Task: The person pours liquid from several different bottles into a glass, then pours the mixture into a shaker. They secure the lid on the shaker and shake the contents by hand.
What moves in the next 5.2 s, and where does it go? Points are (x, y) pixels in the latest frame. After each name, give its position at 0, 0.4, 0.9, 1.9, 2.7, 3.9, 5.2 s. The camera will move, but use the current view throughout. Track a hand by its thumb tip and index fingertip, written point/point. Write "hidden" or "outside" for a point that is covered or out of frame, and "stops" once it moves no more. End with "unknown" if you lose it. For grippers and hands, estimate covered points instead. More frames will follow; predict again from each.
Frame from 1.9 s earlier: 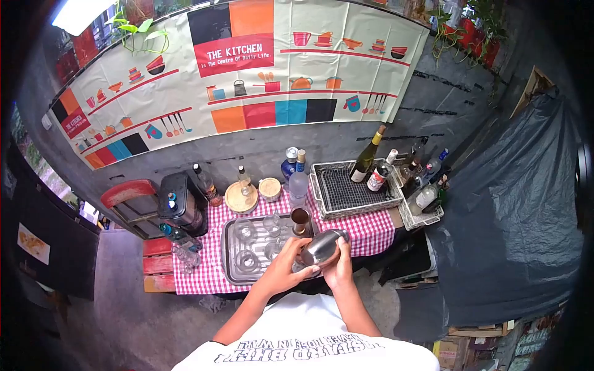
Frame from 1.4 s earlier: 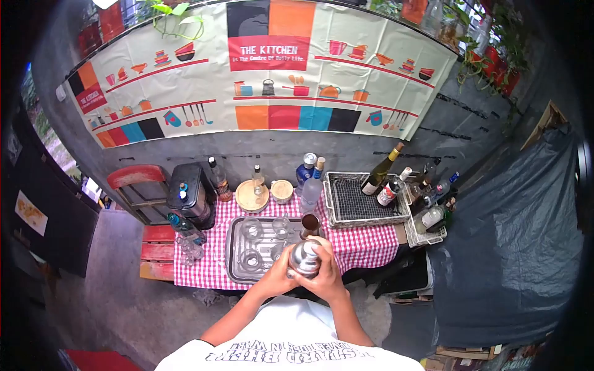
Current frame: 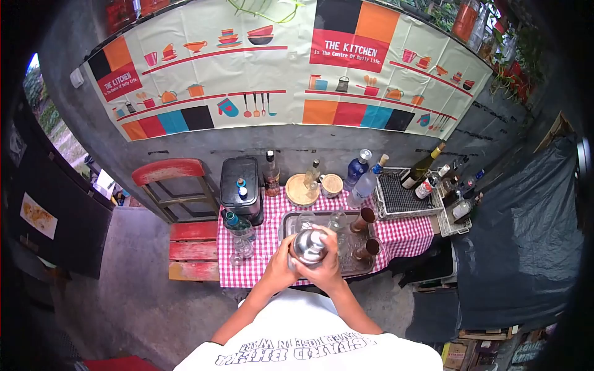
stainless steel cocktail shaker: (309, 247) (351, 243) (379, 236) (337, 246) (326, 238) (363, 236) (317, 232)
left hand: (308, 267)/(297, 235) (350, 269)/(345, 237) (374, 260)/(365, 234) (340, 264)/(330, 240) (317, 266)/(306, 235) (362, 258)/(346, 235) (312, 255)/(305, 224)
right hand: (294, 261)/(320, 235) (369, 231)/(354, 229) (384, 234)/(397, 219) (352, 235)/(342, 234) (315, 248)/(345, 218) (354, 249)/(376, 217) (304, 243)/(332, 215)

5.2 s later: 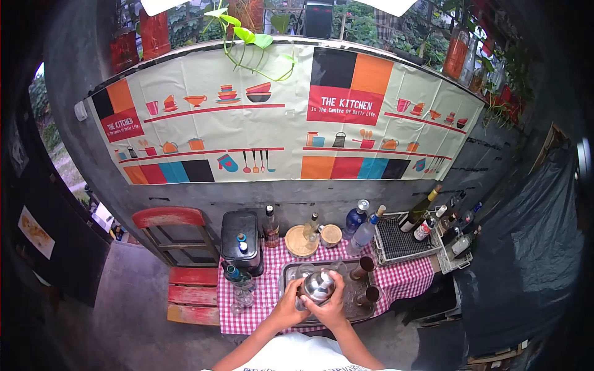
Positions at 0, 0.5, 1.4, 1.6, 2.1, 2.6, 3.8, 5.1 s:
stainless steel cocktail shaker: (316, 288) (333, 297) (383, 286) (375, 294) (370, 292) (339, 299) (330, 304) (397, 291)
left hand: (312, 308)/(305, 279) (335, 310)/(329, 290) (374, 310)/(368, 287) (380, 307)/(373, 290) (364, 315)/(355, 294) (331, 323)/(323, 296) (318, 328)/(311, 302) (387, 314)/(380, 294)
right hand: (304, 298)/(331, 272) (348, 287)/(338, 286) (379, 291)/(398, 267) (383, 283)/(377, 281) (370, 291)/(390, 271) (331, 306)/(358, 278) (318, 314)/(347, 288) (393, 295)/(412, 270)

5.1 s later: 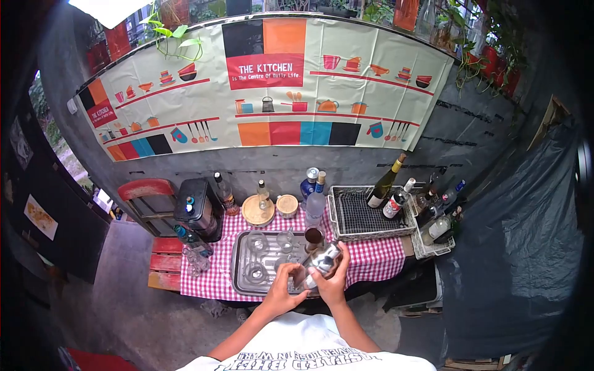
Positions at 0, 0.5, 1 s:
stainless steel cocktail shaker: (318, 265) (304, 270) (253, 251)
left hand: (307, 291)/(297, 265) (302, 286)/(296, 263) (250, 280)/(235, 245)
right hand: (310, 269)/(340, 244) (321, 259)/(312, 258) (237, 260)/(263, 232)

